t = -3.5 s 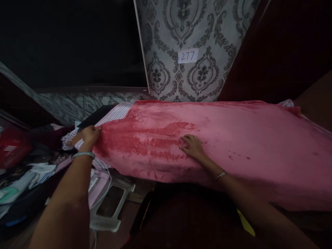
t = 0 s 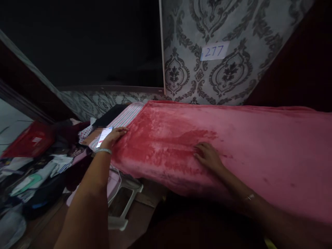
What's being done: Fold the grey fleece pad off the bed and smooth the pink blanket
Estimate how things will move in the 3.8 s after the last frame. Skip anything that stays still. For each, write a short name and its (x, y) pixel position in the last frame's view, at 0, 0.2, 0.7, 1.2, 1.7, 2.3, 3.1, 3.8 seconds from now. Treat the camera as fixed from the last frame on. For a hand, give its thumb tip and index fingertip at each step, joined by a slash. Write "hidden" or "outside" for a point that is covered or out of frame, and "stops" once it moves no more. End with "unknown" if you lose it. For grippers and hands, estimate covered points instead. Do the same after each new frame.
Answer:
pink fleece blanket: (228, 149) (228, 150) (228, 150) (231, 151) (236, 153) (252, 167) (290, 130) (293, 152)
left hand: (130, 132)/(129, 131) (129, 133)/(129, 131) (124, 128)/(124, 126) unknown
right hand: (195, 153)/(192, 148) (191, 151)/(189, 146) (190, 152)/(190, 144) (188, 151)/(191, 139) (188, 148)/(190, 139) (233, 133)/(226, 132) outside outside

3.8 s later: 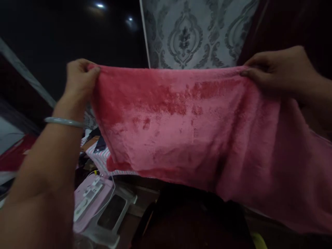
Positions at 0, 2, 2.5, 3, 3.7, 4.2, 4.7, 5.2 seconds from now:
pink fleece blanket: (223, 135) (207, 148) (208, 131) (196, 145) (193, 147) (186, 140) (187, 138) (187, 137)
right hand: (240, 68)/(245, 68) (202, 118)/(201, 120) (232, 78)/(231, 83) (190, 108)/(191, 111) (190, 122)/(188, 121) (318, 146)/(314, 138) outside outside

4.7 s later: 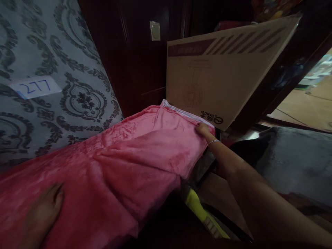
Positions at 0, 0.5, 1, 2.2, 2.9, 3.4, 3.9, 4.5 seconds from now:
pink fleece blanket: (106, 176) (104, 179) (110, 181) (104, 194) (102, 179) (104, 166) (113, 170) (120, 172)
right hand: (196, 128)/(195, 125) (197, 120)/(195, 118) (201, 105)/(195, 99) (237, 14)/(234, 22) (194, 62)/(196, 62) (152, 112)/(147, 110) (187, 144)/(184, 141) (212, 141)/(209, 135)

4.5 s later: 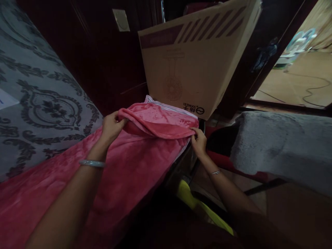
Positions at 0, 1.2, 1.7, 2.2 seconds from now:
pink fleece blanket: (96, 183) (103, 178) (87, 180) (66, 219)
left hand: (127, 118)/(127, 116) (123, 110)/(123, 109) unknown
right hand: (192, 134)/(189, 129) (182, 140)/(184, 142) (196, 110)/(201, 111) (162, 149)/(162, 143)

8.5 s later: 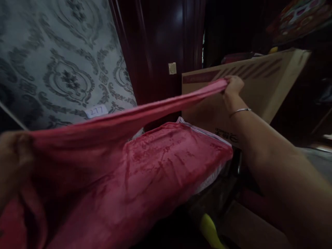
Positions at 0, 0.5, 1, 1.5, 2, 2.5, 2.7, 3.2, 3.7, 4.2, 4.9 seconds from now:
pink fleece blanket: hidden (116, 179) (114, 178) (117, 181) (122, 179) (130, 174) (129, 172) (138, 161) (139, 163) (132, 168) (148, 162)

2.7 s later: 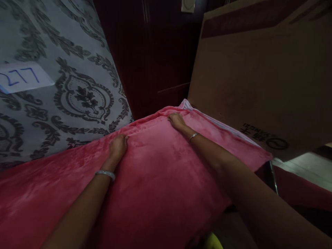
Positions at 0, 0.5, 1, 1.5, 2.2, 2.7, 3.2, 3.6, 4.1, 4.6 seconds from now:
pink fleece blanket: (104, 190) (119, 171) (120, 179) (107, 189) (135, 177) (133, 174) (126, 180) (121, 177) (119, 178) (118, 183)
left hand: (128, 139)/(128, 142) (132, 140)/(130, 143) (134, 146)/(132, 145) (153, 141)/(152, 140) (155, 123)/(150, 123) (158, 129)/(154, 125) (208, 204)/(207, 202) (203, 206)/(204, 200) (191, 201)/(200, 199) (213, 206)/(216, 207)
right hand: (169, 121)/(167, 123) (190, 126)/(185, 120) (235, 136)/(233, 136) (224, 138)/(223, 134) (226, 136)/(224, 131) (226, 136)/(224, 132) (229, 136)/(227, 133) (246, 139)/(243, 139) (244, 136)/(240, 136) (238, 134)/(239, 134)

